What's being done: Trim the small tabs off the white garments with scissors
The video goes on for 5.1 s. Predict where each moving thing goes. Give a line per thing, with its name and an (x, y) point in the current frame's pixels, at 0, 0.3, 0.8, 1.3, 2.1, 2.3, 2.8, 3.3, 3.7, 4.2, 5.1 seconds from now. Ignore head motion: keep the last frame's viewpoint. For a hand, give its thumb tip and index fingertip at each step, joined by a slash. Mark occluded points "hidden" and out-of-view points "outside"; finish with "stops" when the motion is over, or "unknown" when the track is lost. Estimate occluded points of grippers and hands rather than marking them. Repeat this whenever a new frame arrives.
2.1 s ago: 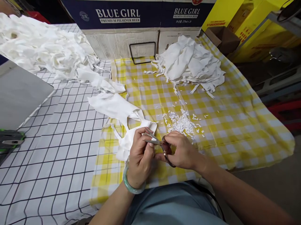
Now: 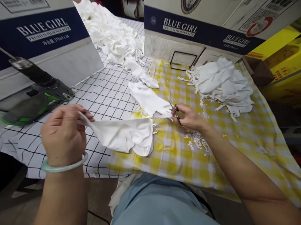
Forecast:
metal scissors: (174, 111) (174, 115) (170, 119) (163, 96) (184, 133) (181, 145) (182, 146) (183, 145) (201, 150) (180, 152) outside
white strapped garment: (126, 134) (127, 133) (134, 131) (146, 128) (134, 140) (132, 142) (134, 144) (134, 144) (138, 144) (137, 147) (242, 52)
white strapped garment: (150, 100) (150, 100) (150, 100) (150, 100) (150, 100) (150, 100) (150, 100) (150, 100) (150, 100) (150, 100) (150, 110)
left hand: (88, 108)/(90, 114) (147, 127)/(149, 131) (138, 121)/(139, 122) (128, 120)/(128, 123) (170, 128)/(175, 137) (174, 134)/(180, 141) (178, 137)/(181, 144) (180, 138)/(185, 144) (198, 139)/(200, 146) (137, 151)/(133, 147) (145, 113)/(147, 111)
right hand: (173, 117)/(174, 115) (166, 125)/(167, 123) (162, 126)/(166, 122) (152, 113)/(156, 108) (172, 143)/(178, 141) (175, 156)/(186, 154) (177, 156)/(188, 154) (178, 154)/(190, 156) (194, 153)/(204, 163) (169, 160)/(174, 149) (186, 103)/(191, 98)

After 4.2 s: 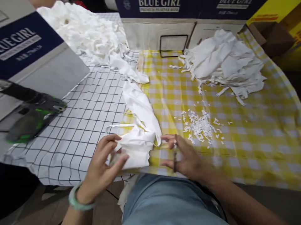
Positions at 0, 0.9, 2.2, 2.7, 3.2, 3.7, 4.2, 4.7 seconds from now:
metal scissors: (175, 150) hidden (156, 99) (164, 122) (170, 140) (170, 141) (174, 140) (203, 134)
white strapped garment: (134, 149) (241, 15) (215, 51) stops
white strapped garment: (141, 108) (141, 109) (147, 118) (145, 122) (145, 123) (145, 122) (145, 123) (148, 125)
left hand: (127, 156)/(123, 152) (132, 113)/(134, 110) (129, 141)/(133, 147) (142, 129)/(150, 140) (157, 132)/(159, 144) (161, 135)/(165, 145) (166, 134)/(171, 143) (188, 129)/(188, 141)
right hand: (164, 160)/(168, 148) (171, 96)/(179, 88) (143, 121)/(148, 114) (139, 137)/(147, 134) (162, 156)/(179, 148) (163, 156)/(180, 148) (169, 153)/(186, 149) (195, 138)/(202, 145)

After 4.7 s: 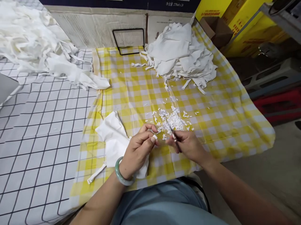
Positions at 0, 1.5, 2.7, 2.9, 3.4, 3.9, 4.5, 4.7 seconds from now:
metal scissors: (173, 134) (152, 119) (85, 134) (91, 129) (123, 150) (137, 155) (138, 154) (140, 153)
white strapped garment: (116, 139) (132, 145) (99, 168) (98, 165) (102, 168) (103, 150) (102, 147) (102, 146)
left hand: (154, 136)/(158, 147) (120, 139)/(120, 138) (73, 164)/(91, 167) (75, 171)/(90, 175) (94, 153)/(107, 162) (114, 160)/(122, 166) (120, 157)/(128, 162) (122, 155)/(130, 161)
right hand: (165, 141)/(174, 144) (138, 134)/(149, 128) (69, 161)/(89, 143) (71, 162)/(90, 143) (114, 173)/(130, 157) (130, 178)/(146, 163) (131, 175)/(147, 163) (134, 171)/(150, 163)

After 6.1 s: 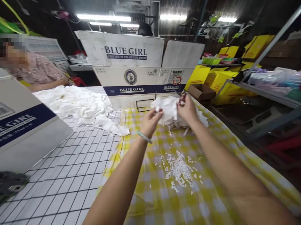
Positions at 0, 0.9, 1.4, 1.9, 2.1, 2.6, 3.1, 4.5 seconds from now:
metal scissors: (182, 100) (71, 184) outside outside outside (142, 155) (147, 151) (147, 151)
left hand: (160, 117)/(159, 115) outside unknown
right hand: (177, 107)/(180, 104) (52, 207)/(73, 195) unknown

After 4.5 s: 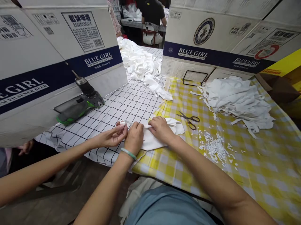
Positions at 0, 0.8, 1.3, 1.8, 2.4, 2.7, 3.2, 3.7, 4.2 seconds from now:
white strapped garment: (158, 135) (167, 127) (191, 131) (187, 133) (185, 133) (185, 130) (151, 133) (126, 116) (118, 127)
left hand: (145, 129)/(147, 130) (175, 136)/(175, 140) (130, 131)/(141, 136) (192, 153)/(198, 157) (194, 155)/(200, 162) (173, 149)/(171, 139) (139, 125)/(140, 119) (127, 102)/(130, 102) (136, 133)/(129, 131)
right hand: (148, 127)/(147, 127) (177, 141)/(177, 134) (189, 139)/(186, 143) (198, 135)/(186, 141) (189, 142)/(182, 142) (195, 130)/(188, 131) (147, 114)/(141, 116) (144, 113)/(142, 117) (139, 130)/(142, 130)

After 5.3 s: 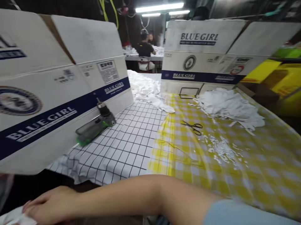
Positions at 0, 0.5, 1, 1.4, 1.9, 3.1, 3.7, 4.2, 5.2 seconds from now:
white strapped garment: (161, 104) (161, 104) (163, 96) (172, 139) (171, 142) (170, 139) (167, 137) (165, 135) (172, 147)
right hand: (20, 218)/(37, 215) (149, 110)/(150, 108) (171, 97)/(170, 98) (190, 163)/(188, 157) (176, 127)/(174, 127) (182, 134)/(183, 131) (193, 136)/(194, 137) (168, 150)/(163, 143) (199, 123)/(196, 125)

